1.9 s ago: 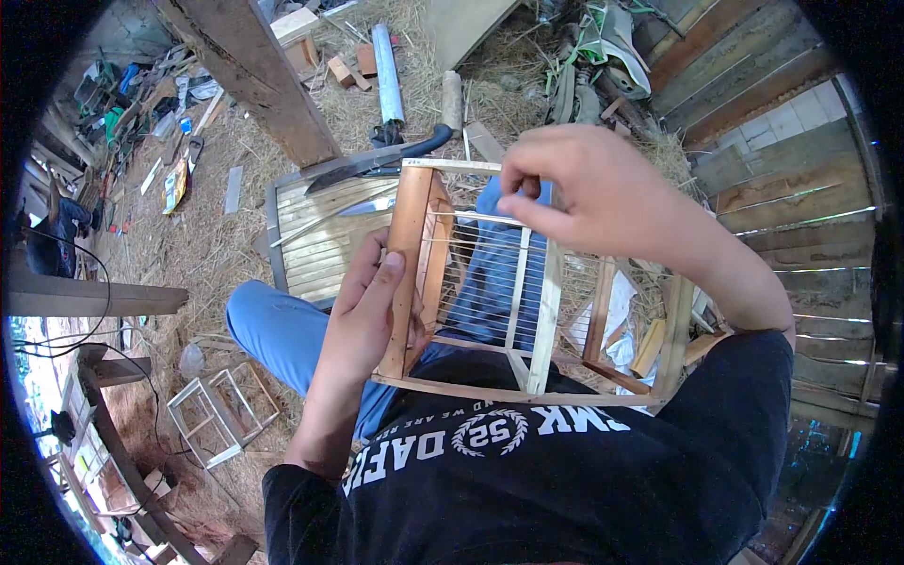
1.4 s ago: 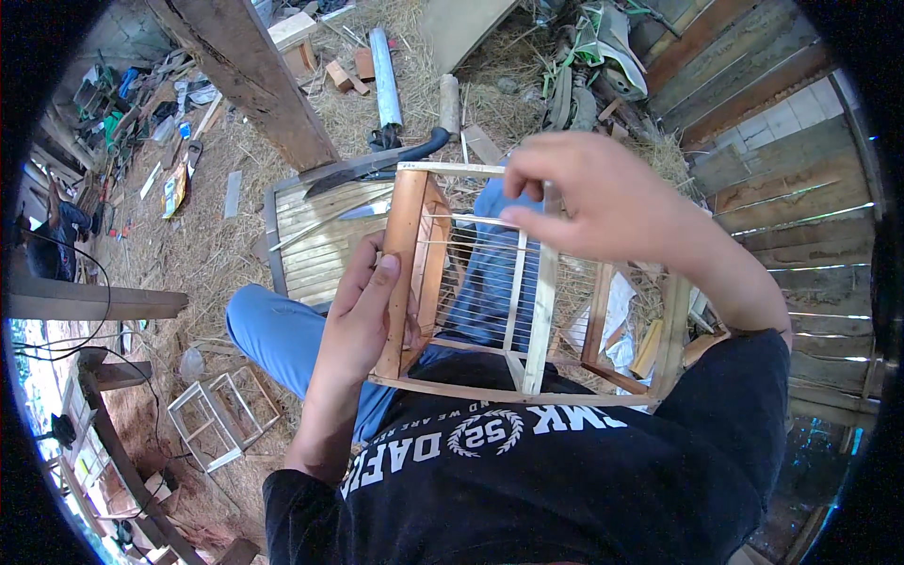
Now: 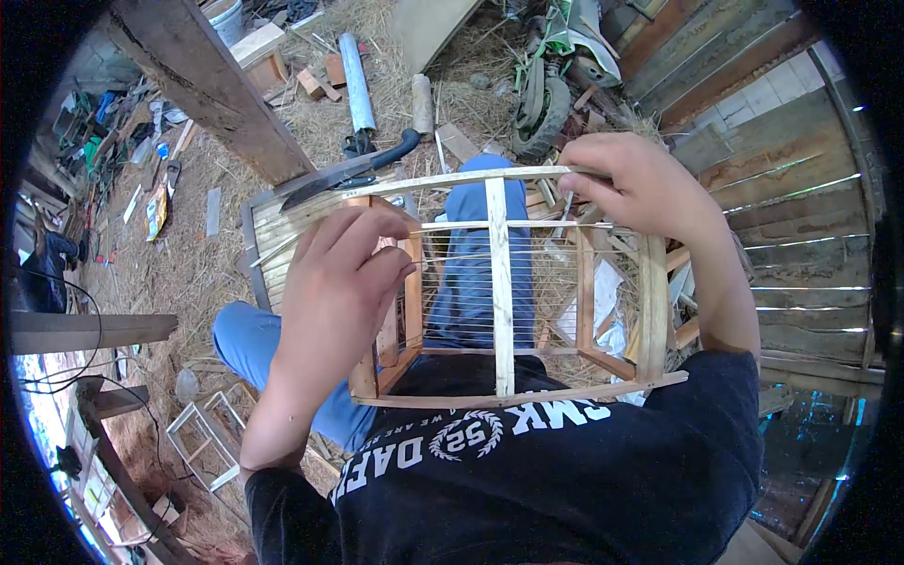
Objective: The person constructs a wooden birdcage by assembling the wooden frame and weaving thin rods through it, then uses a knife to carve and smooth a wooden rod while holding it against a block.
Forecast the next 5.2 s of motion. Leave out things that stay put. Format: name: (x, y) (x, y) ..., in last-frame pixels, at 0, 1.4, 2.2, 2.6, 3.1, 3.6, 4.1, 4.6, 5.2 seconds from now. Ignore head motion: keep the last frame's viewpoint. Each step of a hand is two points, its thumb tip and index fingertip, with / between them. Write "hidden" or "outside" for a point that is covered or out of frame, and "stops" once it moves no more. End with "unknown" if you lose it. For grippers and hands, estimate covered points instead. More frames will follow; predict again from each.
wooden birdcage frame: (506, 290) (488, 11) (470, 101) (460, 123) (469, 124) (470, 115) stops
machete with black curved handle: (353, 168) (353, 168) (353, 168) (353, 168) (353, 168) (353, 168) (353, 168) (350, 177) (335, 169)
thin wooden strip: (280, 247) (280, 247) (280, 247) (280, 247) (280, 247) (280, 247) (280, 247) (284, 248) (312, 235)
left hand: (403, 271)/(399, 262) (368, 227)/(365, 219) (393, 237)/(372, 207) (389, 240)/(368, 214) (392, 243)/(370, 224) (394, 245)/(373, 225) (390, 238)/(373, 222) (318, 242)/(318, 229) (286, 253)/(290, 244)
right hand: (568, 185)/(585, 172) (556, 33)/(549, 45) (506, 118)/(503, 123) (492, 130)/(490, 135) (498, 131)/(501, 131) (425, 214)/(424, 211) (437, 149)/(435, 146) (406, 169)/(390, 155) (373, 176)/(389, 155)

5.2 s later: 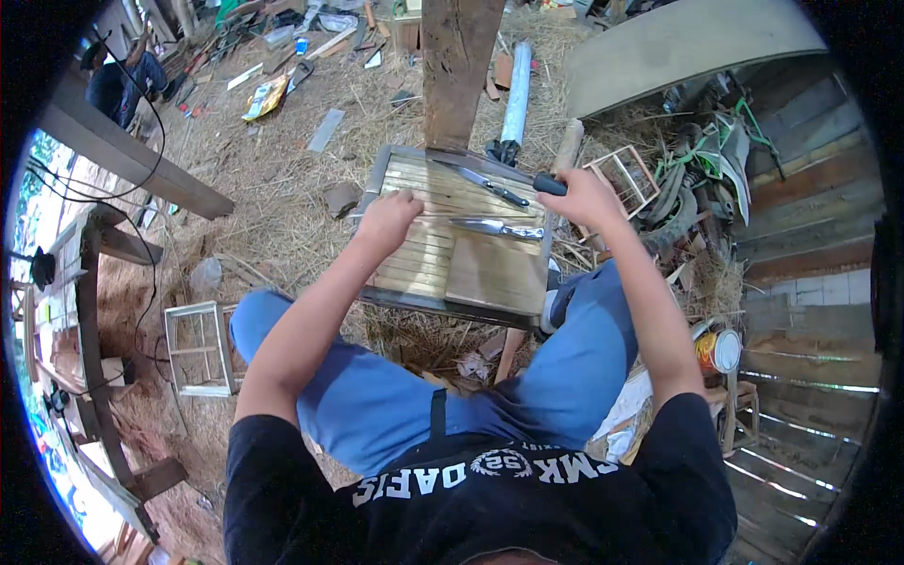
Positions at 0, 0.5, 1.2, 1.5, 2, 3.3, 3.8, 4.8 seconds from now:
machete with black curved handle: (511, 172) (507, 164) (561, 195) (590, 203) (630, 213) (561, 198) (623, 228) (625, 208)
thin wooden strip: (441, 215) (442, 228) (457, 247) (466, 237) (476, 207) (448, 242) (490, 247) (364, 144)
left hand: (406, 217)/(414, 211) (373, 244)/(378, 235) (392, 271)/(401, 261) (410, 254)/(414, 243) (449, 252)/(450, 249) (427, 219)/(444, 204) (486, 213)/(506, 195) (267, 149)/(278, 133)
right hand: (540, 201)/(557, 189) (502, 230)/(517, 235) (529, 229)/(533, 235) (545, 229)/(550, 236) (578, 221)/(583, 228) (541, 233)/(542, 244) (599, 294)/(572, 290) (576, 276)/(585, 275)

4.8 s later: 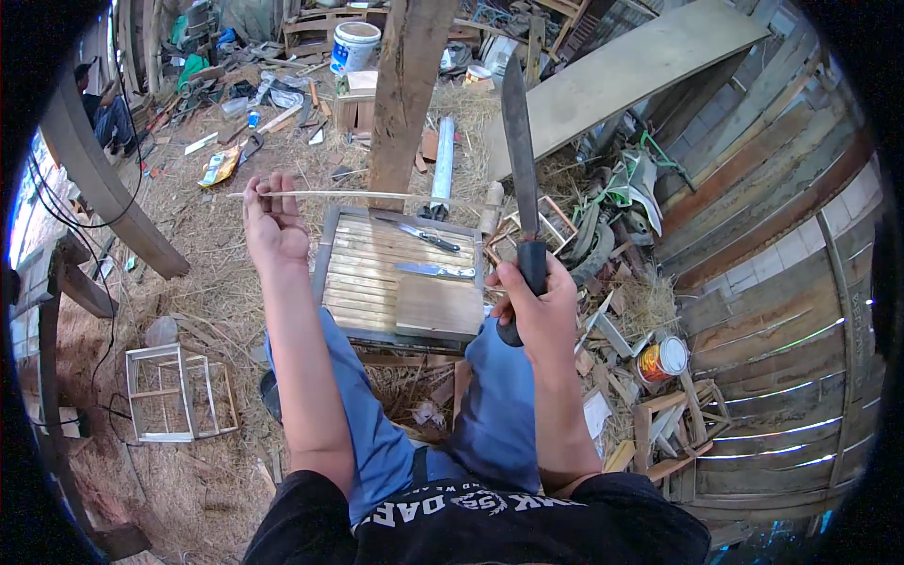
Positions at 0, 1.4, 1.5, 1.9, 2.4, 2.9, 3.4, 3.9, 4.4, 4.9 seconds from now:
machete with black curved handle: (525, 198) (445, 320) (447, 320) (449, 320) (444, 321) (465, 320) (458, 328) (476, 332) (462, 340) (465, 343)
thin wooden strip: (325, 194) (354, 261) (355, 260) (360, 285) (372, 298) (374, 304) (371, 305) (371, 305) (367, 300) (367, 295)
left hand: (246, 192)/(255, 180) (294, 223)/(307, 227) (296, 222)/(309, 226) (298, 258)/(307, 255) (357, 273)/(345, 254) (389, 303)/(381, 304) stops
right hand: (502, 264)/(509, 266) (441, 364)/(454, 367) (441, 364)/(454, 367) (445, 356)/(459, 364) (440, 361)/(455, 364) (458, 350)/(466, 367) (460, 359)/(470, 377) (477, 358)/(475, 372) (471, 367)/(473, 390) (479, 356)/(471, 390)

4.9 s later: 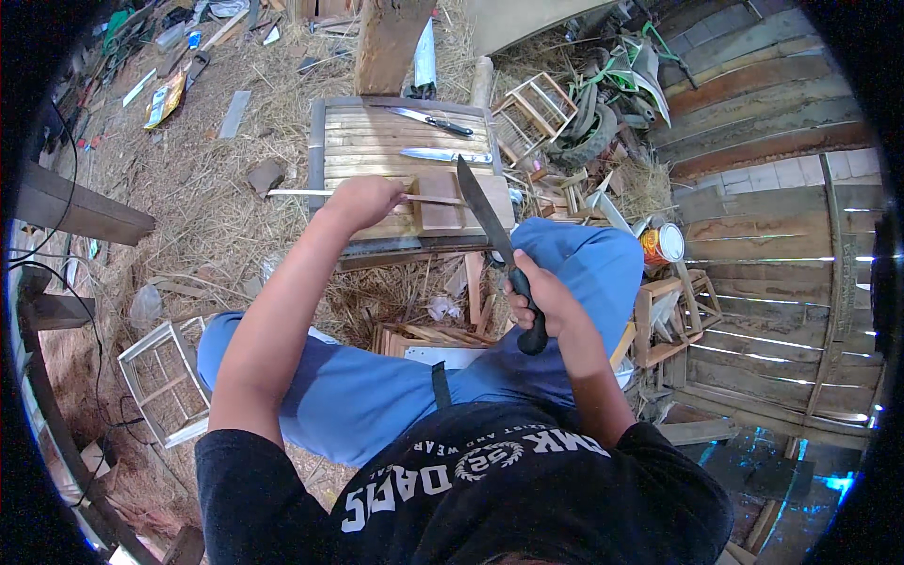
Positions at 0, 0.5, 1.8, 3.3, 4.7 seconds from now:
machete with black curved handle: (499, 237) (497, 224) (485, 223) (519, 193) (490, 233)
thin wooden strip: (374, 195) (378, 204) (376, 210) (384, 210) (378, 220)
left hand: (399, 201)/(393, 198) (409, 203)/(400, 202) (411, 197)/(403, 198) (413, 206)/(410, 203) (421, 207)/(412, 211)
right hand: (516, 251)/(510, 289) (511, 253)/(509, 280) (497, 249)/(502, 271) (523, 240)/(510, 266) (506, 264)/(503, 296)

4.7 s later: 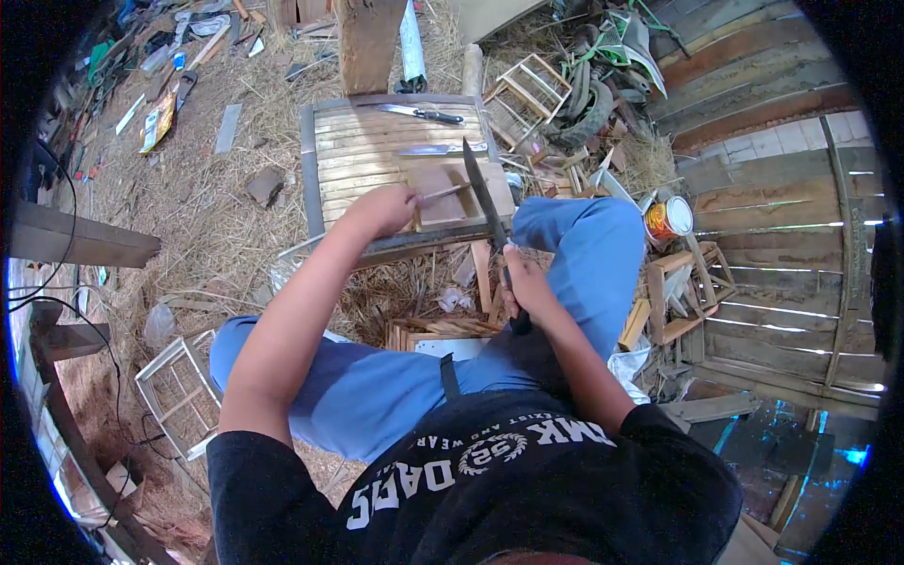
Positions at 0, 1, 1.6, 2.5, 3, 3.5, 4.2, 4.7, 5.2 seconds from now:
machete with black curved handle: (493, 220) (497, 225) (491, 222) (507, 211) (521, 182) (501, 222) (493, 223) (521, 190) (509, 199)
right hand: (511, 250)/(511, 283) (510, 251)/(501, 283) (512, 253)/(510, 274) (518, 246)/(513, 252) (536, 226)/(526, 260) (516, 244)/(512, 279) (503, 253)/(499, 286) (528, 235)/(517, 263) (517, 242)/(505, 277)

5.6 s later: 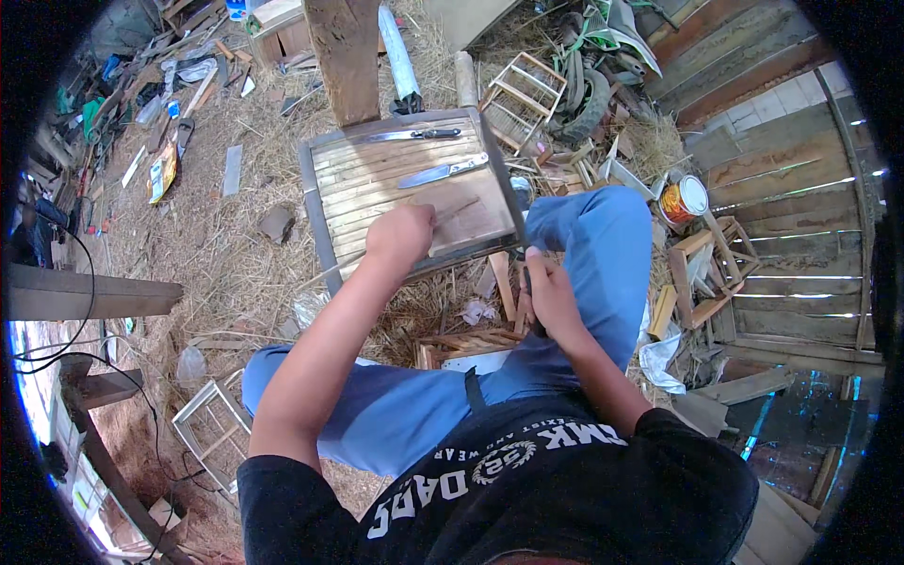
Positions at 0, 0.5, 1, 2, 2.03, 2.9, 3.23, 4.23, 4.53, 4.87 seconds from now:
machete with black curved handle: (511, 209) (513, 211) (505, 235) (517, 153) (518, 144) (547, 65) (489, 77) (498, 103) (494, 103) (509, 101)
thin wooden strip: (393, 242) (394, 240) (388, 244) (425, 161) (423, 156) (465, 169) (475, 167) (514, 163) (495, 163) (515, 155)
left hand: (424, 223)/(422, 225) (427, 222)/(425, 223) (421, 226)/(421, 225) (423, 173)/(417, 183) (420, 169)/(420, 177) (468, 174)/(469, 166) (478, 175)/(478, 166) (509, 163)/(509, 136) (496, 174)/(501, 159) (508, 166)/(515, 146)
right hand: (530, 249)/(521, 286) (525, 253)/(517, 287) (521, 259)/(522, 294) (530, 181)/(526, 221) (532, 173)/(526, 212) (589, 142)/(578, 179) (560, 161)/(543, 193) (578, 178)/(566, 193) (570, 185)/(551, 218) (579, 178)/(559, 211)

